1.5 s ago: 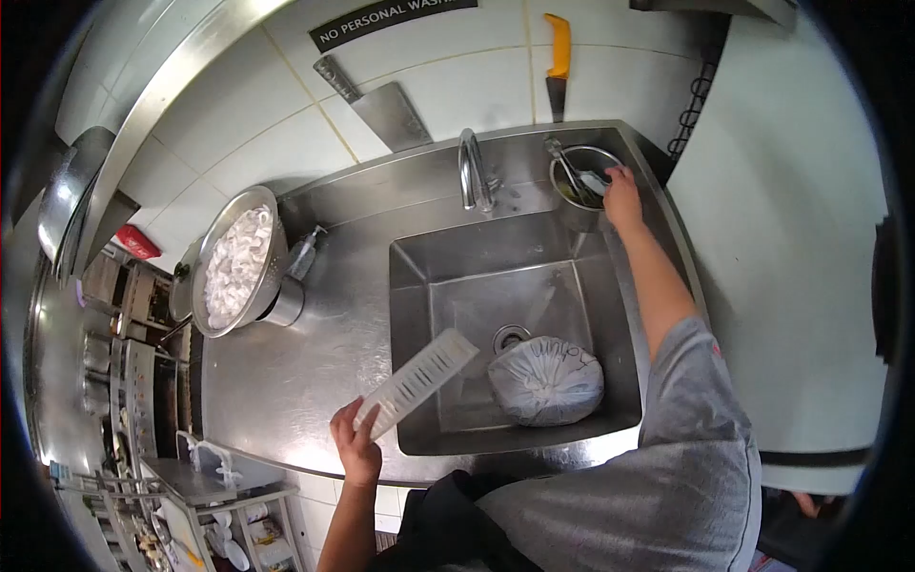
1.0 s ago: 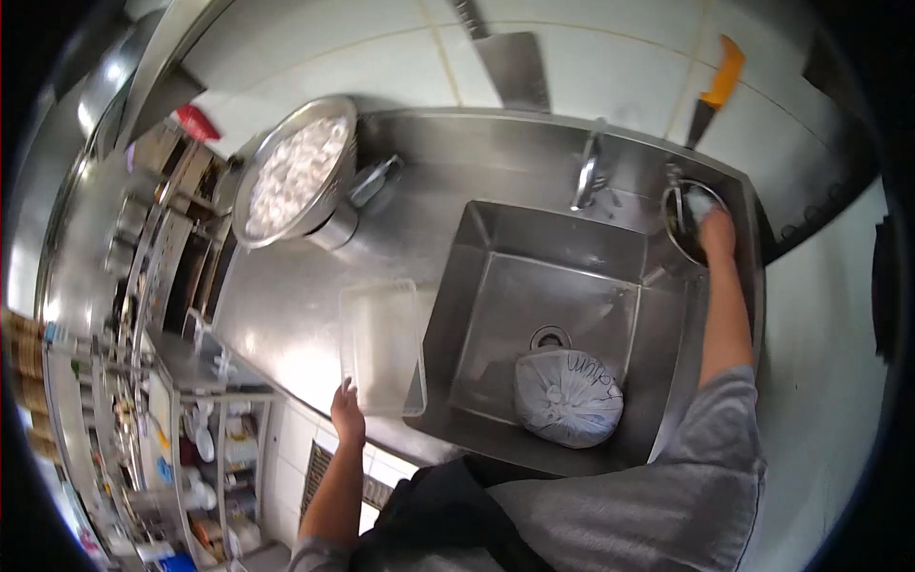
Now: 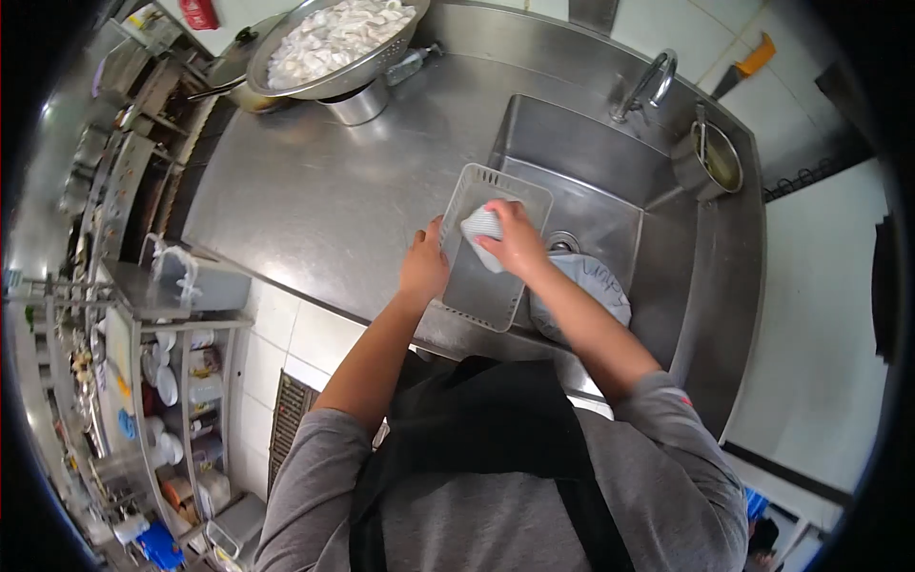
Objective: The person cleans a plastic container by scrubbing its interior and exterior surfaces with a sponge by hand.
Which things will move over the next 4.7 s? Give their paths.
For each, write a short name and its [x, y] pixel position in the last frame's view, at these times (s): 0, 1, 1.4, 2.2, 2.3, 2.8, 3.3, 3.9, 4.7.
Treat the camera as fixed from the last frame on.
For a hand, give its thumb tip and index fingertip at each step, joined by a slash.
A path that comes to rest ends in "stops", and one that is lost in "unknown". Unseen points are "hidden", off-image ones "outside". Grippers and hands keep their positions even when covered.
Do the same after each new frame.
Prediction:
translucent slotted plastic container: [490, 249] [489, 244] [488, 252] [486, 245] [486, 240] [455, 268] [468, 263] [483, 285] [477, 275]
white and green sponge: [483, 236] [466, 242] [462, 236] [472, 212] [465, 211] [442, 286] [477, 276] [423, 253] [425, 245]
left hand: [437, 255]/[437, 218] [435, 261]/[442, 222] [435, 260]/[442, 221] [433, 252]/[441, 218] [433, 248]/[440, 215] [403, 208]/[398, 171] [400, 231]/[406, 200] [422, 271]/[414, 230] [406, 263]/[403, 219]
right hand: [474, 244]/[491, 210] [462, 254]/[463, 229] [466, 234]/[470, 221] [473, 228]/[479, 214] [468, 223]/[478, 213] [438, 322]/[433, 314] [459, 309]/[455, 298] [430, 277]/[437, 264] [428, 254]/[434, 241]

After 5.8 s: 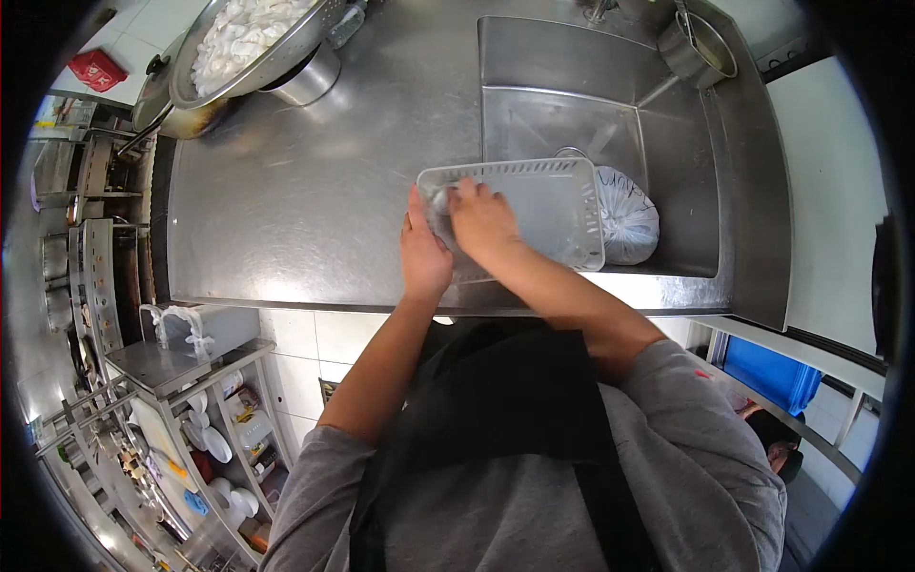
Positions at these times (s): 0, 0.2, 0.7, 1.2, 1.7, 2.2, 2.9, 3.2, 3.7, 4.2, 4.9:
white and green sponge: [445, 207] [539, 193] [521, 198] [507, 202] [530, 244] [520, 239] [506, 223] [512, 226] [523, 241] [448, 223] [514, 193]
right hand: [460, 212]/[460, 196] [542, 206]/[538, 190] [533, 211]/[537, 197] [522, 210]/[524, 198] [547, 252]/[530, 241] [545, 249]/[519, 235] [531, 232]/[502, 216] [536, 235]/[509, 222] [544, 246]/[521, 236] [462, 228]/[452, 212] [531, 206]/[524, 182]

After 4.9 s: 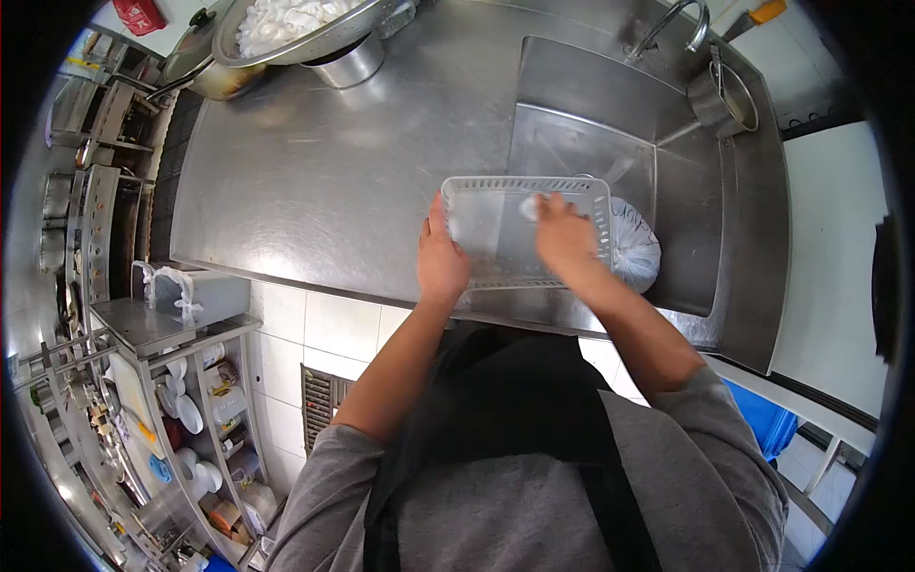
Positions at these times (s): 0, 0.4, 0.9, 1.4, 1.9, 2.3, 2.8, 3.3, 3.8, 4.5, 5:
translucent slotted plastic container: [526, 232] [531, 232] [540, 238] [541, 242] [540, 246] [541, 249] stops
white and green sponge: [533, 209] [460, 218] [495, 271] [506, 276] [516, 282] [525, 288] [524, 287] [518, 283] [533, 285] [486, 255] [482, 228]
left hand: [452, 241]/[435, 193] [451, 239]/[435, 198] [465, 242]/[454, 197] [466, 251]/[462, 198] stops
right hand: [548, 224]/[544, 200] [471, 222]/[463, 204] [509, 284]/[503, 278] [508, 279]/[493, 279] [509, 296]/[499, 283] [539, 302]/[522, 295] [541, 302]/[523, 298] [535, 293]/[517, 294] [548, 296]/[530, 296] [498, 273]/[483, 261] [502, 243]/[485, 224]

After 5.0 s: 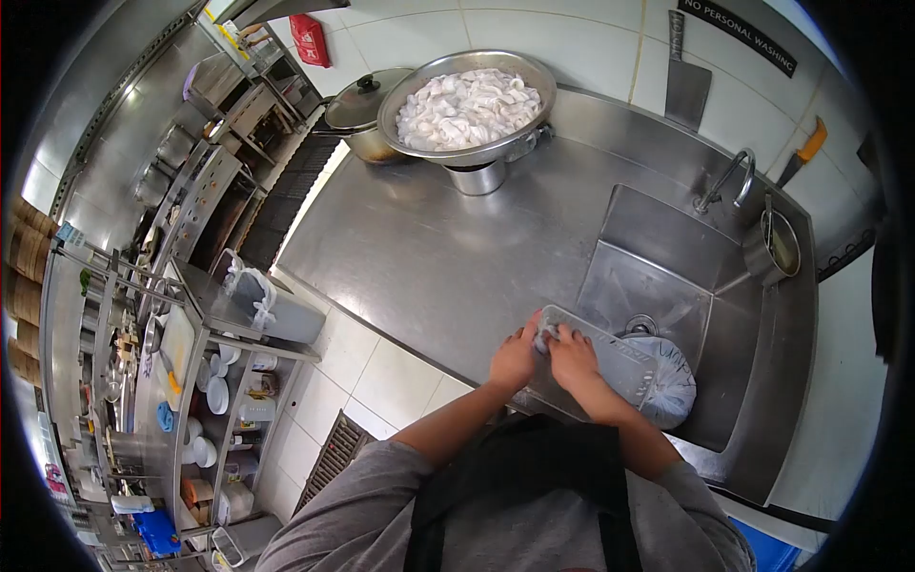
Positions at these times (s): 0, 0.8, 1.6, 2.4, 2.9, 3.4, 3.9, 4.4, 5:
translucent slotted plastic container: [590, 366] [585, 361] [588, 360] [584, 358] [571, 338] [570, 348] stops
white and green sponge: [546, 339] [619, 363] [538, 327] [604, 343] [531, 348] [538, 379] [548, 347] [545, 359] [553, 336]
left hand: [530, 348]/[536, 312] [523, 349]/[529, 311] [529, 342]/[531, 308] [526, 342]/[528, 307] [510, 347]/[474, 322] [528, 355]/[531, 321] [529, 364]/[537, 326] stops
right hand: [558, 354]/[549, 336] [612, 369]/[615, 352] [547, 338]/[548, 323] [608, 355]/[611, 344] [542, 357]/[529, 348] [544, 390]/[540, 383] [554, 357]/[554, 340] [549, 367]/[547, 352] [561, 350]/[561, 333]

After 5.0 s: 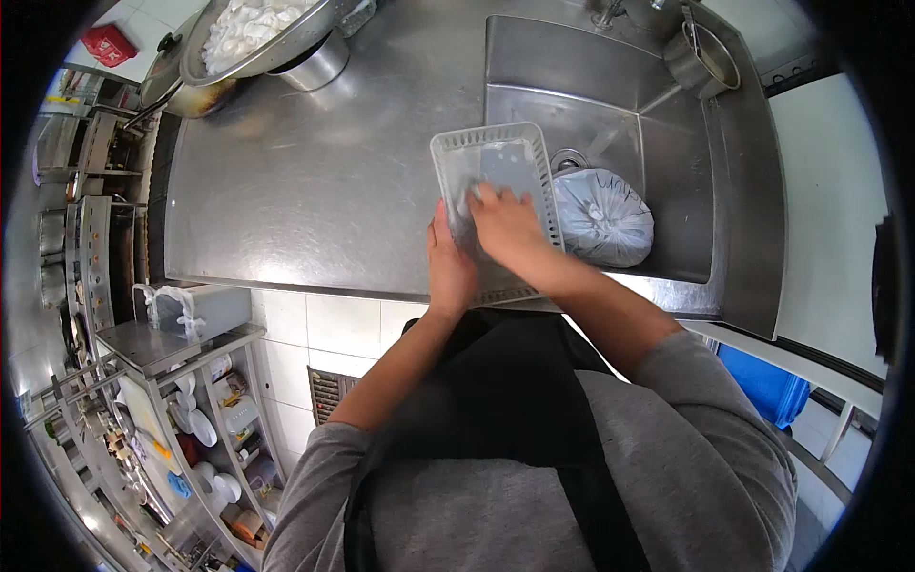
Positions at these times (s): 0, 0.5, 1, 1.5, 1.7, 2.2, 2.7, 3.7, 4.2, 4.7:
translucent slotted plastic container: [500, 214] [496, 211] [497, 211] [498, 208] [508, 207] [518, 226] [524, 222] [525, 218] [523, 217] [518, 210]
white and green sponge: [467, 206] [468, 185] [452, 170] [450, 166] [454, 178] [467, 200] [470, 211] [494, 185] [501, 190] [454, 203]
left hand: [453, 250]/[439, 202] [450, 248]/[436, 199] [452, 246]/[440, 197] [455, 246]/[438, 198] [480, 253]/[452, 214] [446, 181]/[449, 164] [451, 194]/[452, 157] [443, 198]/[446, 156] [441, 199]/[443, 156] [434, 196]/[431, 155]
right hand: [484, 220]/[476, 199] [477, 196]/[471, 177] [462, 187]/[452, 169] [459, 180]/[446, 164] [467, 191]/[447, 177] [471, 221]/[463, 208] [479, 227]/[475, 215] [506, 202]/[499, 180] [516, 206]/[509, 182] [461, 217]/[453, 204]

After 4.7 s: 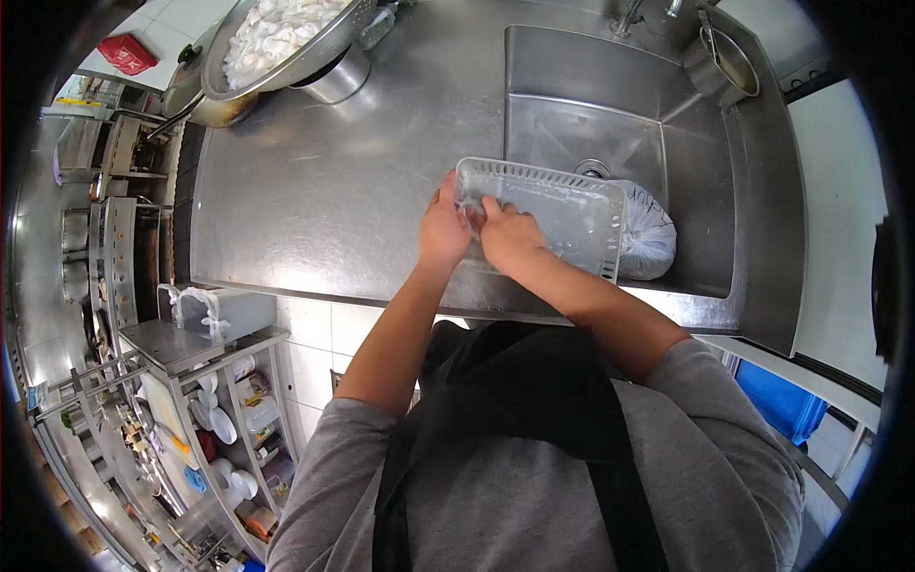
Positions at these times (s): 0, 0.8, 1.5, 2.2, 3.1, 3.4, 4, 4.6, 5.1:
translucent slotted plastic container: [539, 225] [537, 220] [540, 224] [539, 220] [460, 185] [440, 192] [449, 195] [490, 219] [493, 219]
white and green sponge: [476, 217] [480, 231] [522, 215] [500, 218] [561, 224] [534, 224] [512, 174] [469, 223] [461, 231]
left hand: [455, 211]/[452, 170] [454, 208]/[452, 169] [458, 208]/[458, 170] [454, 209]/[452, 173] [400, 233]/[354, 206] [394, 254]/[345, 230] [397, 230]/[370, 205] [418, 232]/[387, 196] [425, 231]/[397, 189]
right hand: [482, 231]/[474, 218] [501, 238]/[482, 225] [534, 235]/[513, 218] [521, 231]/[499, 214] [574, 206]/[542, 201] [548, 208]/[514, 206] [519, 199]/[528, 159] [495, 227]/[471, 214] [478, 239]/[469, 232]

